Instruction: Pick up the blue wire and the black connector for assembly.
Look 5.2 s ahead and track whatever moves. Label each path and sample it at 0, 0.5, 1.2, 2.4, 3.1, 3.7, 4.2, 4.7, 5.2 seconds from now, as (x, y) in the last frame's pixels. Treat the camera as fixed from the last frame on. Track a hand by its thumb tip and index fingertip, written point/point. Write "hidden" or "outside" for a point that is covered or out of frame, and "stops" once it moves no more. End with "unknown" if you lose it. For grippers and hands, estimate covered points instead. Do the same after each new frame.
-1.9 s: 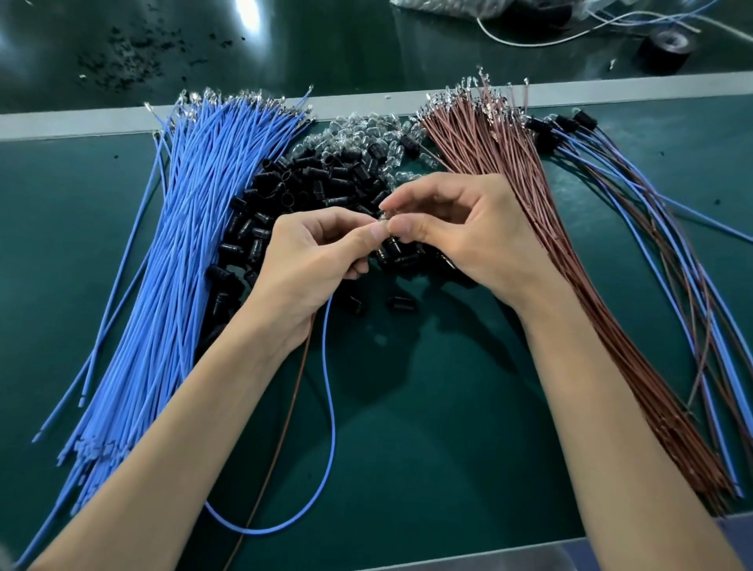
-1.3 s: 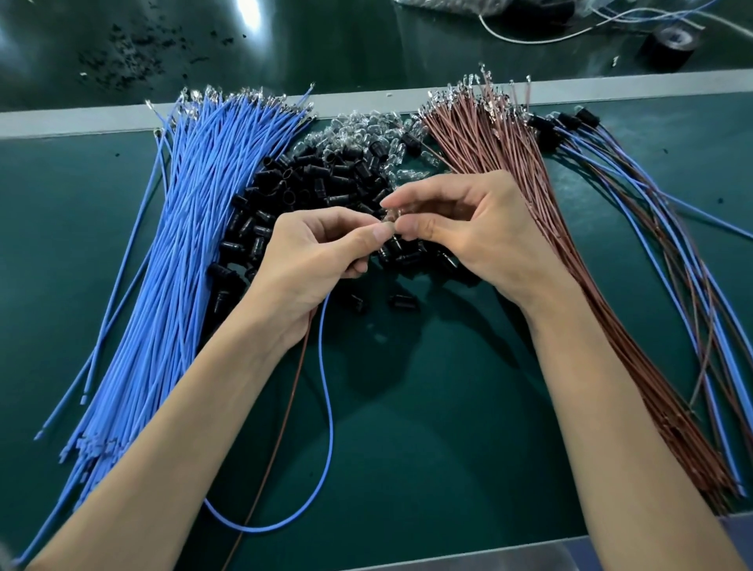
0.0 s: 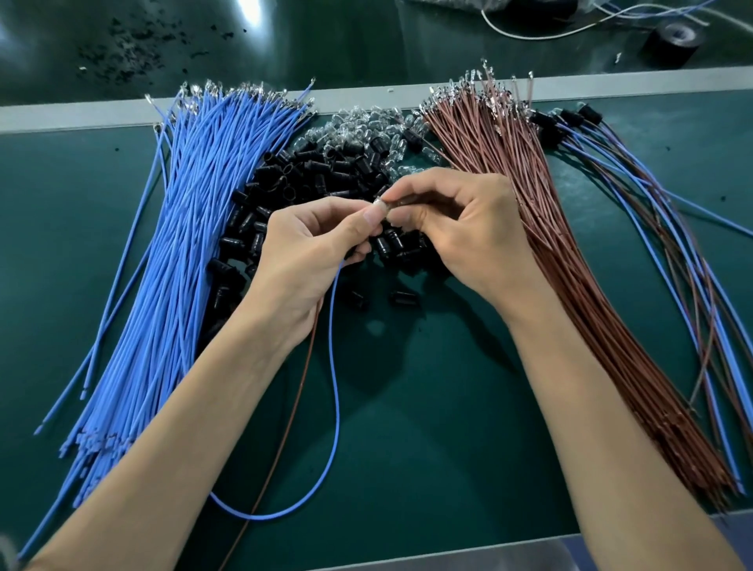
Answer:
blue wire: (338, 418) (353, 412) (351, 406) (350, 415) (354, 423) (350, 425) (348, 424) (347, 417) (341, 419)
brown wire: (294, 406) (299, 403) (300, 399) (295, 406) (308, 409) (302, 411) (296, 410) (292, 403) (277, 405)
small clear bulb: (394, 207) (388, 202) (390, 202) (397, 200) (395, 203) (395, 207) (398, 204) (401, 200) (409, 207)
left hand: (381, 208)/(385, 216) (376, 199)/(374, 201) (363, 197)/(370, 194) (370, 192)/(385, 205) (369, 199)/(386, 210) (370, 201)/(384, 213) (378, 205)/(391, 214) (390, 200)/(410, 227) (397, 205)/(407, 226)
right hand: (388, 211)/(382, 187) (392, 199)/(380, 189) (382, 210)/(377, 176) (386, 205)/(387, 169) (390, 206)/(383, 173) (383, 215)/(381, 177) (380, 216)/(379, 175) (398, 206)/(397, 169) (398, 218)/(396, 180)

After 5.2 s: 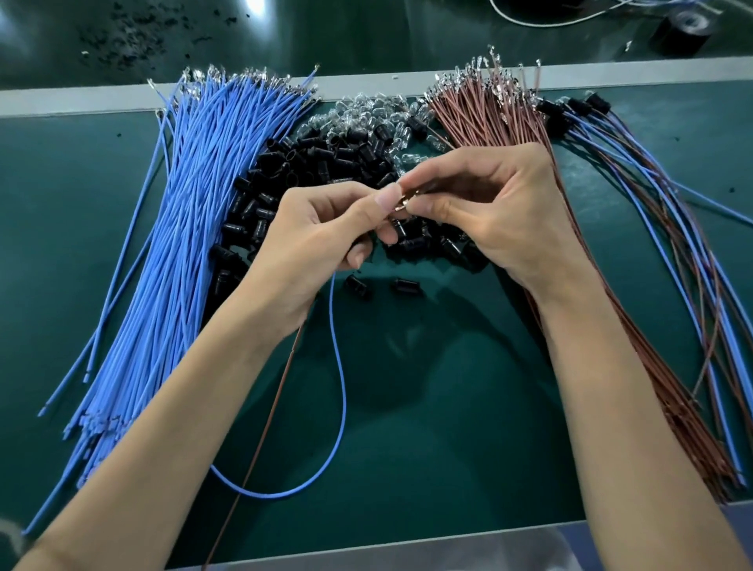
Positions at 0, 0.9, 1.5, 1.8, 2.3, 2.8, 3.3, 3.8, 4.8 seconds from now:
blue wire: (344, 403) (350, 405) (354, 403) (357, 400) (355, 406) (352, 406) (359, 410) (346, 413) (336, 394)
brown wire: (280, 389) (301, 393) (305, 391) (310, 389) (298, 393) (279, 393) (292, 395) (288, 399) (297, 382)
black socket connector: hidden hidden hidden hidden (353, 233) (345, 238) (357, 243) (352, 241) (401, 201)
small clear bulb: (414, 193) (397, 181) (406, 169) (413, 167) (405, 174) (401, 181) (409, 181) (408, 174) (457, 138)
left hand: (402, 190)/(412, 212) (381, 186)/(389, 193) (384, 181)/(396, 193) (389, 182)/(400, 198) (384, 173)/(390, 195) (383, 183)/(387, 199) (394, 187)/(402, 211) (392, 193)/(410, 210) (402, 182)/(407, 212)
right hand: (403, 204)/(401, 165) (392, 192)/(388, 151) (390, 190)/(392, 135) (397, 188)/(397, 134) (394, 189)/(390, 141) (389, 193)/(385, 147) (398, 196)/(391, 147) (402, 193)/(388, 158) (441, 155)/(444, 100)

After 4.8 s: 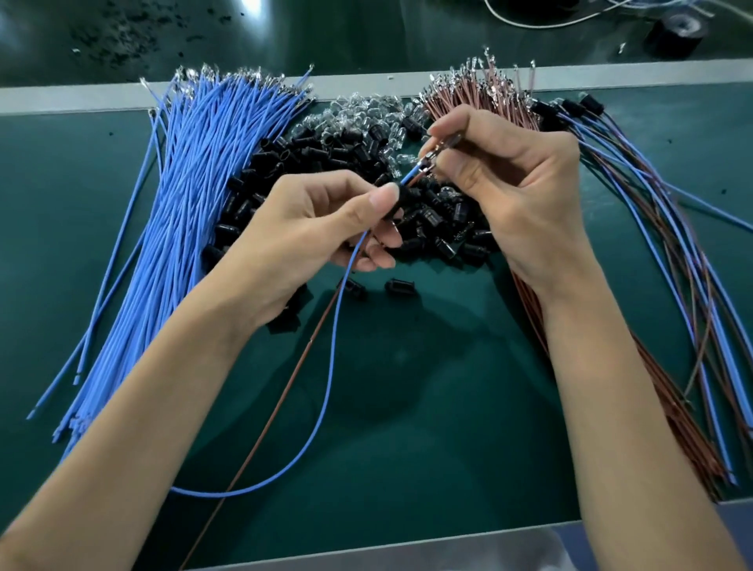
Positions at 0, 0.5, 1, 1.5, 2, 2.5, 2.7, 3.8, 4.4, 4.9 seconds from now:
blue wire: (326, 400) (325, 399) (323, 392) (327, 395) (340, 394) (336, 390) (342, 386) (334, 388) (333, 385) (336, 378)
brown wire: (287, 389) (302, 389) (293, 384) (278, 410) (296, 405) (284, 420) (289, 418) (287, 413) (294, 409) (307, 384)
black socket connector: (392, 206) (404, 191) (403, 175) (385, 161) (384, 170) (398, 163) (405, 156) (381, 181) (399, 167) (408, 169)
small clear bulb: (448, 142) (439, 152) (412, 157) (395, 135) (387, 153) (397, 148) (406, 141) (395, 151) (404, 138) (413, 131)
left hand: (392, 187)/(398, 217) (395, 190)/(416, 232) (391, 165)/(406, 213) (370, 183)/(390, 204) (366, 193)/(390, 217) (373, 191)/(400, 201) (384, 190)/(414, 186) (364, 182)/(388, 195) (375, 206)/(394, 197) (381, 223)/(402, 214)
right hand: (432, 159)/(435, 104) (423, 172)/(418, 125) (410, 170)/(398, 144) (366, 160)/(385, 102) (366, 164)/(377, 119) (386, 159)/(392, 133) (395, 146)/(402, 122) (372, 156)/(375, 137) (405, 143)/(401, 127) (405, 153)/(405, 123)

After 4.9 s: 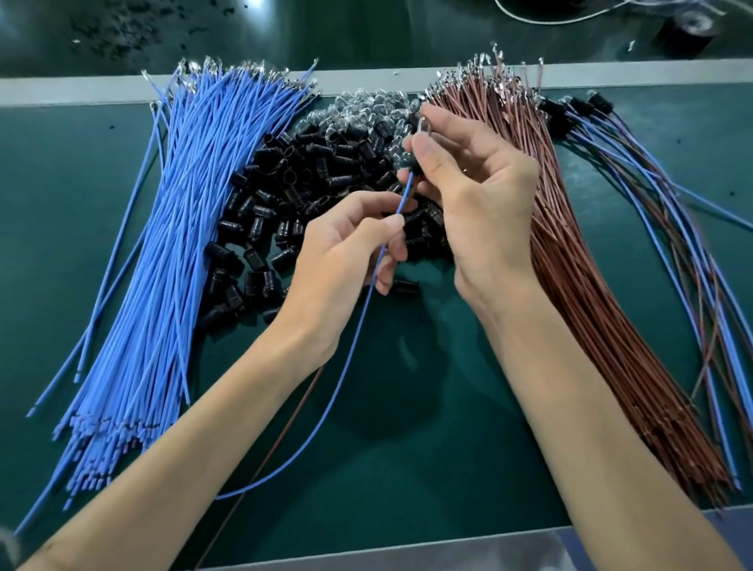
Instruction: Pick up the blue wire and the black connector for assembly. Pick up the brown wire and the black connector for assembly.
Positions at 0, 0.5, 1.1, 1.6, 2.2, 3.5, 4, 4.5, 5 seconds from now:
blue wire: (342, 377) (623, 336) hidden hidden hidden hidden hidden hidden hidden
black socket connector: (418, 165) hidden hidden (564, 121) hidden hidden hidden hidden hidden
black socket connector: hidden hidden hidden hidden hidden (382, 198) (391, 199) (378, 200) (362, 211)
brown wire: hidden hidden hidden hidden hidden (468, 121) (413, 83) (425, 94) (517, 58)
left hand: (390, 220)/(411, 211) (517, 467)/(478, 470) (510, 397)/(537, 379) (510, 336)/(477, 354) (390, 234)/(385, 214) (383, 199)/(376, 194) (385, 201)/(414, 220) (387, 195)/(405, 223) (363, 229)/(373, 213)
right hand: (415, 148)/(416, 117) (560, 59)/(515, 54) (577, 130)/(537, 126) (570, 134)/(561, 109) (415, 206)/(439, 194) (454, 122)/(470, 153) (437, 56)/(441, 62) (369, 164)/(365, 148) (428, 111)/(444, 86)

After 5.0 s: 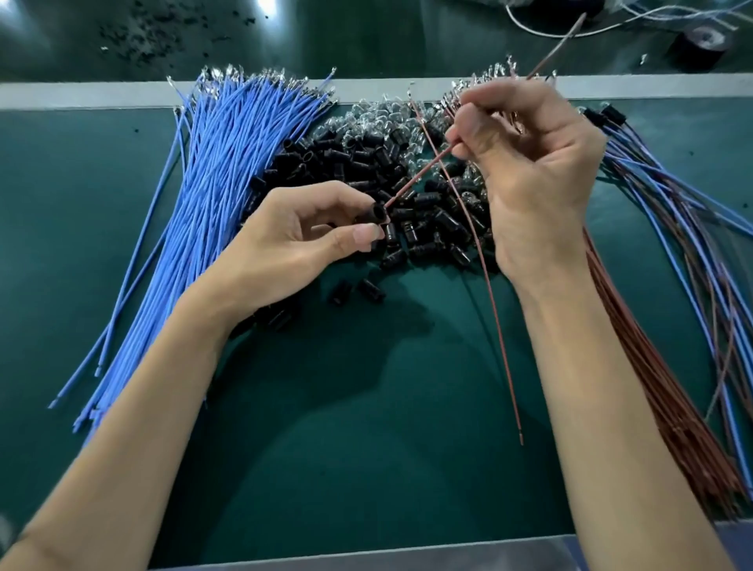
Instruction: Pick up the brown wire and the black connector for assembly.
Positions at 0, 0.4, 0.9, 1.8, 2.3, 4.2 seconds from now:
black socket connector: (379, 215) (376, 215) (378, 209) (391, 209) (419, 225) (389, 203)
brown wire: (535, 71) (493, 77) (483, 90) (420, 170) (397, 274) (392, 305)
left hand: (380, 232)/(389, 217) (383, 220)/(388, 213) (376, 204)/(401, 211) (389, 213)/(408, 219) (418, 230)/(435, 242) (404, 204)/(392, 212)
right hand: (446, 120)/(464, 96) (397, 154)/(408, 118) (377, 178)/(381, 144) (427, 130)/(437, 106) (444, 134)/(472, 120) (418, 10)/(407, 38)

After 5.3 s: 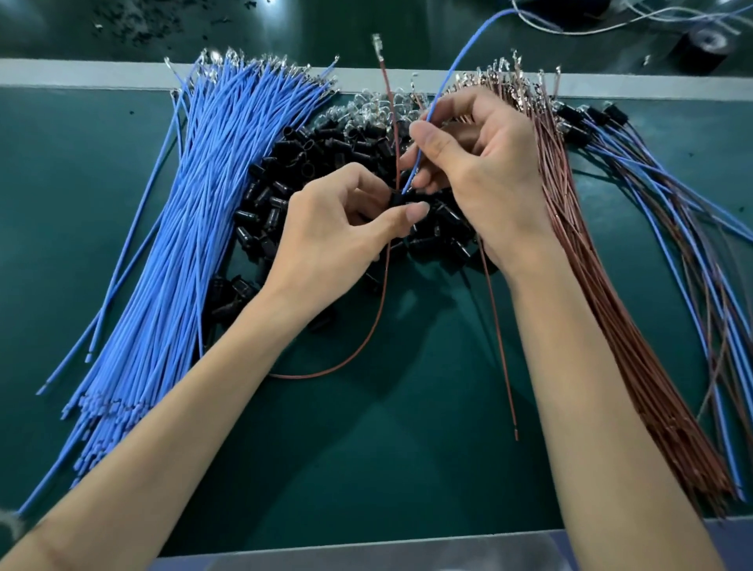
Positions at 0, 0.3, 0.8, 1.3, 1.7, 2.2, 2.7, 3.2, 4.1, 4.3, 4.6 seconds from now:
black socket connector: (405, 201) (412, 197) (410, 205) (406, 210) (404, 201) (402, 178) (402, 183) (403, 182) (410, 193) (416, 199) (422, 201)
brown wire: (382, 304) (389, 298) (388, 304) (385, 304) (381, 300) (381, 291) (377, 286) (378, 287) (385, 308) (388, 309) (400, 301)
blue wire: (485, 26) (500, 23) (471, 41) (470, 59) (477, 60) (493, 64) (495, 65) (491, 47) (491, 71) (529, 100) (454, 122)
left hand: (426, 202)/(392, 207) (431, 198)/(405, 205) (427, 208)/(401, 216) (430, 217)/(397, 214) (425, 206)/(396, 207) (404, 186)/(412, 185) (413, 189)/(409, 184) (414, 186)/(416, 187) (417, 203)/(419, 204) (421, 208)/(423, 208) (426, 211)/(430, 218)
right hand: (413, 126)/(425, 124) (421, 123)/(438, 119) (411, 137)/(417, 142) (400, 175)/(409, 170) (401, 165)/(411, 161) (408, 145)/(419, 146) (418, 136)/(428, 135) (412, 144)/(419, 142) (417, 146)/(441, 152) (459, 88)/(462, 104) (437, 107)/(441, 118)

